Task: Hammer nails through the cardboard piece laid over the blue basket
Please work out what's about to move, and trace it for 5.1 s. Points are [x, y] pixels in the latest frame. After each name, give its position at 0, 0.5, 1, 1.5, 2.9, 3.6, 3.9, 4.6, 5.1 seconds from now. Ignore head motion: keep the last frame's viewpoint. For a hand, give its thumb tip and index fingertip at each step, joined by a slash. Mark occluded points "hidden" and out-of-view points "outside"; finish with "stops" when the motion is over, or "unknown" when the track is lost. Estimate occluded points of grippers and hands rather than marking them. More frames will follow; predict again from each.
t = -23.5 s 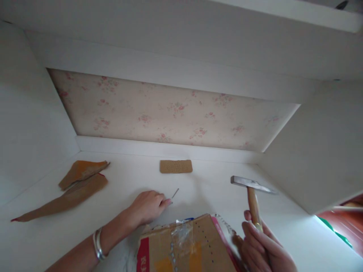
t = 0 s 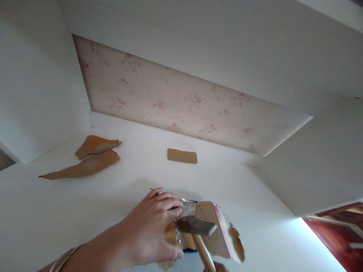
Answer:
torn cardboard with red stripes and yellow tape: [193, 215] [192, 228] [193, 225] [193, 224] [191, 225] [195, 190] [190, 170] [183, 177] [184, 174]
left hand: [183, 260]/[188, 217] [182, 257]/[189, 210] [151, 195]/[140, 212] [161, 216]/[139, 239] [149, 206]/[137, 228] [162, 183]/[160, 194] [167, 161]/[156, 175] [166, 170]/[161, 181] [165, 170]/[161, 179]

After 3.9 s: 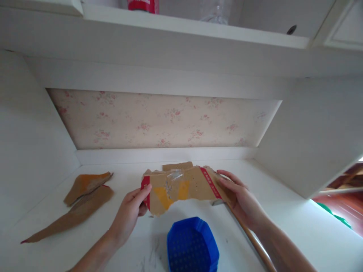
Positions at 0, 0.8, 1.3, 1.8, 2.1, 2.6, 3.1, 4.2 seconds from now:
torn cardboard with red stripes and yellow tape: [183, 187] [182, 194] [182, 191] [180, 185] [181, 185] [183, 189] [184, 190] [179, 184]
left hand: [154, 186]/[148, 203] [161, 192]/[159, 206] [159, 194]/[158, 204] [158, 195]/[161, 199] [160, 196]/[163, 200] [165, 200]/[166, 206] [166, 201]/[167, 208] [164, 198]/[165, 203]
right hand: [218, 177]/[217, 172] [206, 190]/[207, 185] [219, 184]/[215, 178] [185, 199]/[182, 205] [174, 203]/[177, 212] [175, 203]/[174, 214] [177, 204]/[178, 217] [178, 200]/[184, 208]

